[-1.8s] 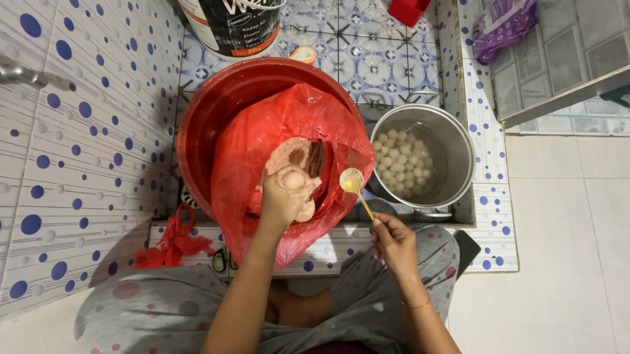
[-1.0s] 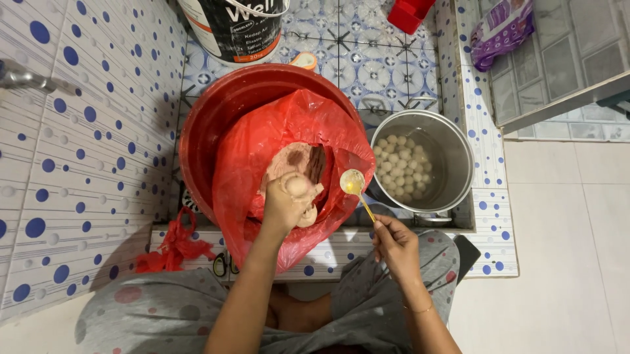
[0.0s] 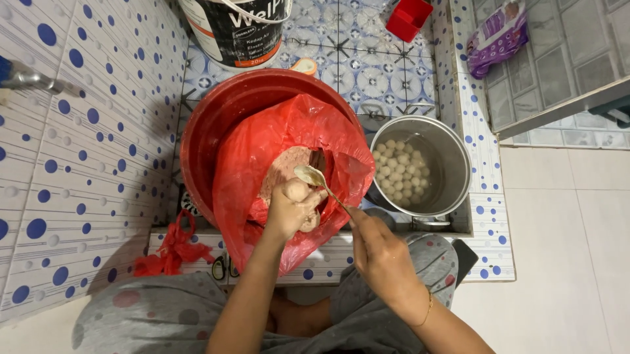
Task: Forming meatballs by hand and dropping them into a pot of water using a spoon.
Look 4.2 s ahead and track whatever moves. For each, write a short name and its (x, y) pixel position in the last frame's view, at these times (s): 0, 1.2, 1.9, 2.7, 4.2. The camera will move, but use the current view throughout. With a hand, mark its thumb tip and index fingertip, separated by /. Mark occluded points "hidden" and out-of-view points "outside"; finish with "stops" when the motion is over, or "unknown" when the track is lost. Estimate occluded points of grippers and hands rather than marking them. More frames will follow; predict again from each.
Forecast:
gold metal spoon: (326, 189) (411, 170) (501, 97) (316, 225) (346, 214)
handful of pink meat paste: (300, 199) (292, 191) (265, 188) (279, 190) (289, 183)
left hand: (325, 194)/(322, 189) (307, 184)/(302, 187) (279, 200)/(271, 199) (301, 190)/(286, 175) (303, 171)/(304, 174)
right hand: (354, 227)/(350, 206) (423, 181)/(420, 179) (493, 120)/(488, 124) (338, 242)/(326, 242) (366, 234)/(357, 230)

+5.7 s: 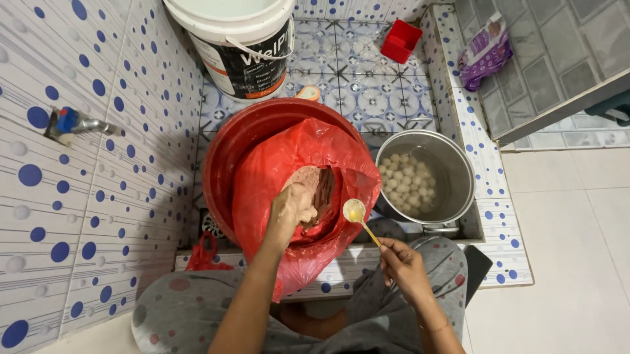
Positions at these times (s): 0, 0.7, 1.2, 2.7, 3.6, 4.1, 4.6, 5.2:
gold metal spoon: (363, 224) (362, 223) (363, 223) (326, 199) (418, 182) (428, 173) (345, 215) (334, 215)
raw meatball: hidden (296, 201) hidden (304, 200) (409, 174) hidden hidden hidden
left hand: (300, 201)/(301, 207) (322, 206)/(314, 205) (325, 204)/(316, 199) (328, 205)/(325, 201) (314, 203)/(311, 210) (313, 203)/(308, 212) (320, 200)/(309, 199) (333, 195)/(323, 196)
right hand: (382, 247)/(373, 242) (381, 247)/(374, 240) (382, 247)/(374, 240) (362, 234)/(348, 211) (429, 196)/(426, 192) (437, 184)/(433, 181) (369, 230)/(363, 227) (357, 223)/(347, 221)

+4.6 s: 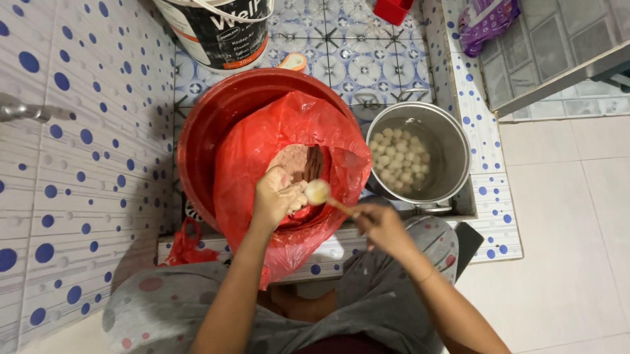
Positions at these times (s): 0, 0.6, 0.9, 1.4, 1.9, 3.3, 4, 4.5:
gold metal spoon: (330, 201) (317, 203) (333, 194) (422, 184) (439, 183) (438, 182) (423, 180) (315, 188)
handful of pink meat paste: (287, 191) (288, 186) (258, 182) (274, 186) (283, 187) (284, 192) (286, 188) (284, 197)
left hand: (303, 184)/(291, 183) (316, 181)/(305, 182) (261, 164)/(258, 161) (299, 181)/(283, 186) (304, 182)/(295, 179) (301, 182)/(299, 191) (290, 179)/(299, 190) (313, 196)/(300, 191)
right hand: (355, 216)/(349, 213) (341, 212)/(331, 208) (363, 211)/(354, 206) (429, 212)/(426, 204) (439, 210)/(437, 203) (438, 208)/(438, 202) (427, 211)/(425, 204) (344, 222)/(336, 204)

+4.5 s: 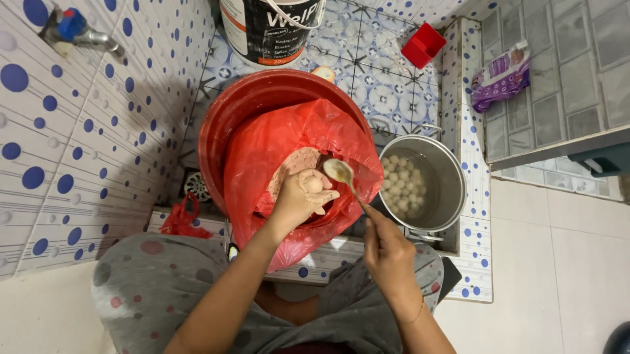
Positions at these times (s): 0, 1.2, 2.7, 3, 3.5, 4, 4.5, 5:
gold metal spoon: (350, 187) (414, 188) (310, 215) (310, 214) (331, 208) (318, 212) (318, 207) (302, 208)
handful of pink meat paste: (312, 191) (293, 190) (287, 192) (289, 192) (299, 196) (296, 200) (290, 197) (284, 191)
raw meatball: (312, 184) (406, 174) hidden hidden hidden hidden hidden hidden
left hand: (340, 196)/(328, 188) (301, 193)/(300, 192) (290, 176)/(283, 180) (292, 175)/(285, 181) (289, 163)/(307, 180) (298, 171)/(293, 192) (290, 167)/(300, 169) (279, 165)/(294, 169)
right hand: (370, 224)/(367, 205) (426, 200)/(423, 198) (326, 241)/(318, 234) (322, 243)/(316, 232) (345, 235)/(337, 218) (333, 235)/(326, 227) (328, 237)/(328, 223) (324, 248)/(319, 224)

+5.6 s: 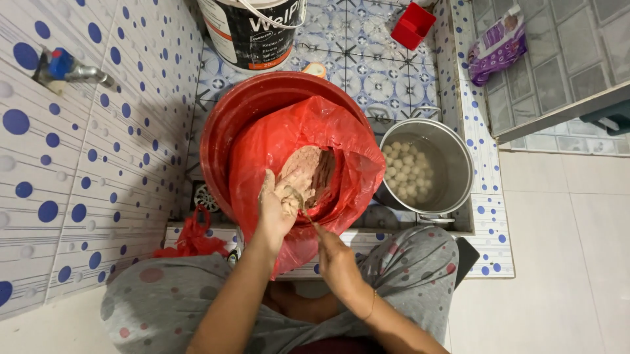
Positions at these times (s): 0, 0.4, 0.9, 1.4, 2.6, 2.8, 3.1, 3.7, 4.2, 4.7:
gold metal spoon: (302, 208) (306, 213) (321, 210) (359, 198) (361, 202) (364, 200) (373, 196) stops
handful of pink meat paste: (287, 201) (293, 196) (303, 217) (277, 184) (313, 195) (313, 197) (311, 198) (313, 194) (309, 191) (309, 198)
left hand: (265, 163)/(300, 167) (256, 164)/(300, 162) (298, 178)/(321, 207) (271, 161)/(269, 185) (334, 182)/(326, 188) (334, 186)/(329, 191) (333, 199)/(325, 204) (342, 198)/(333, 191) (325, 188)/(324, 192) (331, 199)/(321, 201)
right hand: (320, 241)/(312, 224) (329, 234)/(321, 227) (353, 233)/(340, 226) (381, 226)/(376, 215) (380, 229)/(375, 218) (383, 228)/(377, 217) (390, 225)/(385, 214) stops

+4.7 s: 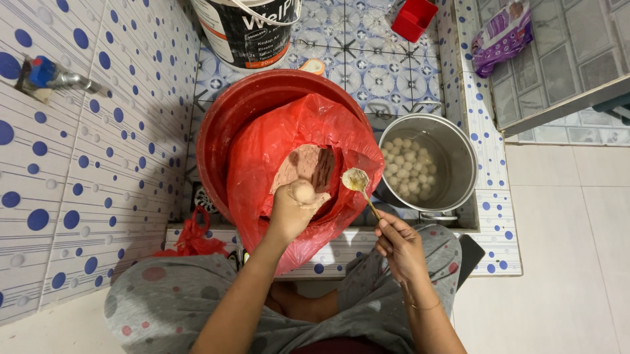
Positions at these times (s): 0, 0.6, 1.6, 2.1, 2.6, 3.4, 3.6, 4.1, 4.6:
gold metal spoon: (364, 193) (358, 193) (328, 206) (423, 172) (489, 165) (480, 247) (515, 231) (434, 205) (430, 202)
handful of pink meat paste: (302, 197) (305, 194) (294, 196) (297, 193) (286, 191) (291, 190) (293, 181) stops
raw meatball: (303, 192) hidden (316, 197) (414, 167) hidden hidden hidden hidden hidden
left hand: (325, 197)/(314, 200) (335, 199)/(327, 185) (309, 198)/(309, 197) (308, 194)/(304, 195) (293, 196)/(292, 198) (304, 192)/(293, 167) (300, 199)/(298, 191) (304, 190)/(293, 175) (307, 207)/(292, 190)
right hand: (382, 222)/(376, 211) (380, 224)/(372, 212) (354, 224)/(346, 220) (438, 184)/(430, 178) (488, 193)/(480, 196) (470, 269)/(468, 272) (501, 253)/(494, 252) (436, 230)/(427, 231) (435, 228)/(424, 229)

